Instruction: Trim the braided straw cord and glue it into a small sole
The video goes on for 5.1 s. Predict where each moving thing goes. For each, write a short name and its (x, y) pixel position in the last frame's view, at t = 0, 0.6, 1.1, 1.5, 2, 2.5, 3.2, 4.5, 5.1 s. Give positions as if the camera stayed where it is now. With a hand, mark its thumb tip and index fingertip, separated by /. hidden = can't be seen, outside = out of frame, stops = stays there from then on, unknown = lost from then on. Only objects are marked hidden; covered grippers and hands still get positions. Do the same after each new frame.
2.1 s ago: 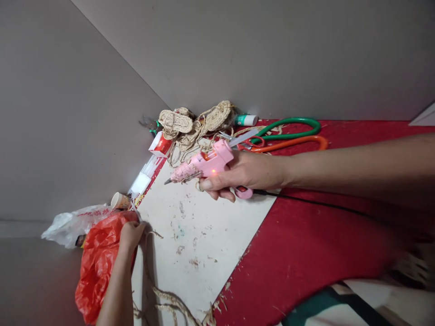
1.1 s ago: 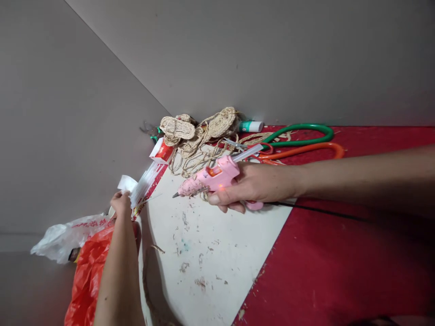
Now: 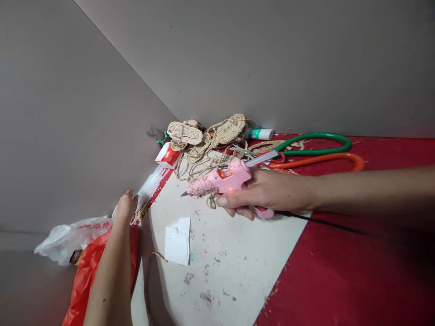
pink hot glue gun: (224, 179) (223, 182) (224, 184) (217, 184) (226, 178) (221, 178) (215, 179) (213, 212) (223, 218)
long braided straw cord: (148, 299) (148, 299) (148, 299) (148, 299) (148, 299) (148, 299) outside hidden outside
white paper sheet: (177, 242) (177, 242) (177, 242) (177, 242) (177, 242) (177, 242) (180, 233) outside outside
left hand: (141, 200)/(138, 196) (145, 202)/(142, 198) (148, 196)/(144, 192) (142, 202)/(140, 198) (142, 231)/(140, 223) (153, 260)/(148, 255) (175, 239)/(172, 234) outside outside

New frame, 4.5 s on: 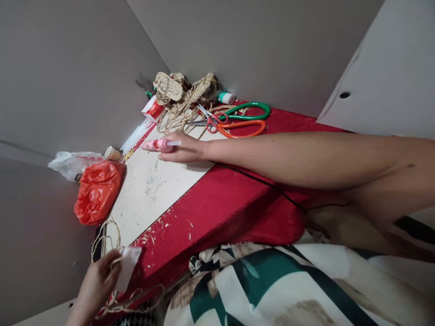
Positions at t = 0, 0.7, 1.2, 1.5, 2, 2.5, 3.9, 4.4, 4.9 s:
pink hot glue gun: (159, 145) (165, 150) (164, 148) (170, 138) (145, 145) (165, 104) (172, 94) (177, 106) (168, 124)
long braided straw cord: (112, 272) (91, 273) (39, 266) (50, 240) (84, 229) (108, 222) (53, 267) (67, 288) (31, 313)
white paper sheet: (128, 264) (123, 278) (122, 231) (116, 155) (154, 166) (181, 119) (210, 148) stops
left hand: (120, 261)/(125, 260) (117, 282)/(122, 292) (109, 232)/(113, 235) (110, 165)/(114, 168) (138, 168)/(144, 166) (133, 161)/(137, 165) (111, 211)/(112, 211) (125, 274)/(116, 265) (104, 296)/(98, 293)
right hand: (163, 156)/(168, 154) (167, 163)/(164, 163) (163, 161)/(150, 153) (165, 152)/(158, 144) (139, 163)/(145, 159) (163, 120)/(172, 117) (162, 118)/(171, 114) (169, 125)/(171, 120) (156, 142)/(166, 137)

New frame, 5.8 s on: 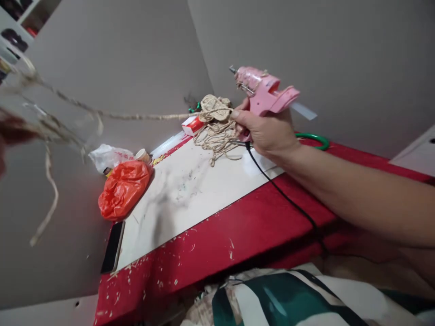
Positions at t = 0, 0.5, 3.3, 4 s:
pink hot glue gun: (264, 90) (278, 75) (211, 136) (211, 139)
long braided straw cord: (102, 114) (179, 128) (175, 176) (194, 196)
right hand: (230, 113)/(241, 113) (243, 95)/(250, 101) (204, 161)/(206, 155) (201, 160)/(204, 160)

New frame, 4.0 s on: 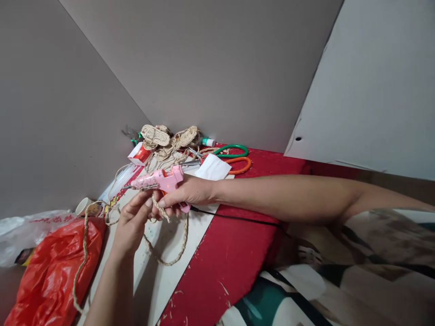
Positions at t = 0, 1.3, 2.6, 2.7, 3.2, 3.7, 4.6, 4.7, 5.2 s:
pink hot glue gun: (160, 180) (164, 182) (165, 180) (164, 182) (166, 172) (164, 179) (166, 176) (166, 174) (167, 172)
long braided straw cord: (163, 262) (180, 243) (178, 243) (178, 243) (181, 241) (185, 257) (183, 256) (183, 256) (180, 250)
left hand: (153, 202)/(155, 192) (149, 200)/(146, 195) (147, 200)/(143, 195) (147, 201)/(143, 195) (145, 199)/(141, 198) (160, 202)/(152, 205) (167, 204)/(164, 204) (167, 204)/(165, 206) (170, 205)/(167, 210)
right hand: (157, 210)/(160, 206) (165, 205)/(161, 202) (162, 200)/(154, 198) (161, 203)/(152, 198) (156, 196)/(163, 194) (159, 203)/(157, 201) (165, 200)/(166, 200) (166, 200)/(165, 201) (163, 195)/(165, 196)

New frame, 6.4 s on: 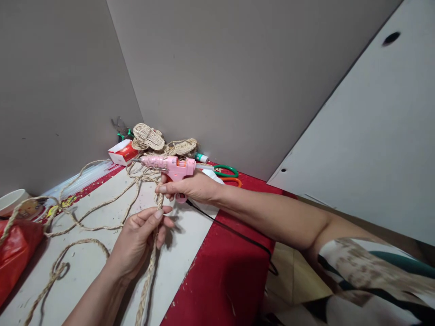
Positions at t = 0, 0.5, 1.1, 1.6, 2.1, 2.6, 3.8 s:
pink hot glue gun: (170, 166) (173, 163) (166, 180) (163, 208) (154, 223) (140, 235) (165, 157)
long braided straw cord: (150, 272) (151, 283) outside outside outside outside outside
left hand: (165, 210)/(172, 210) (156, 207)/(174, 212) (170, 268)/(164, 252) outside/(156, 288) (175, 292)/(165, 257) (156, 287)/(150, 279) (97, 285)/(100, 272)
right hand: (156, 192)/(162, 187) (158, 192)/(165, 186) (162, 223)/(160, 208) (158, 257)/(160, 239) (151, 268)/(144, 251) (141, 281)/(143, 264) (143, 186)/(151, 177)

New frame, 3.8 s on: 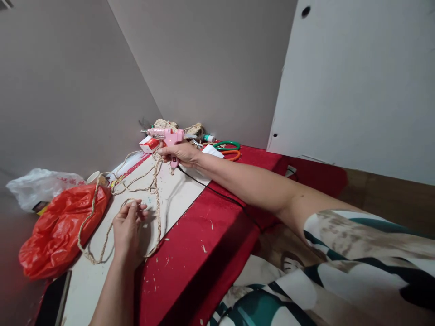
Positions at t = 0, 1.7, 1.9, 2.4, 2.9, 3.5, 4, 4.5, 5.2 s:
pink hot glue gun: (167, 137) (155, 172) (156, 173) (156, 177) (158, 190) (159, 169) (157, 179) (155, 177) hidden
long braided straw cord: (158, 240) (122, 247) (125, 240) (133, 229) (124, 252) (161, 254) (163, 253) (165, 252) (167, 253)
left hand: (138, 202)/(140, 202) (154, 204)/(161, 205) (155, 204)/(160, 206) (158, 207)/(162, 206) (161, 208)/(165, 209) (156, 204)/(159, 204) (158, 205)/(160, 205) (158, 200)/(159, 203) (158, 205)/(160, 205)
right hand: (156, 154)/(161, 150) (150, 189)/(147, 190) (151, 189)/(143, 186) (153, 191)/(150, 191) (153, 202)/(144, 199) (148, 184)/(149, 185) (153, 196)/(155, 194) (154, 196)/(157, 193) unknown

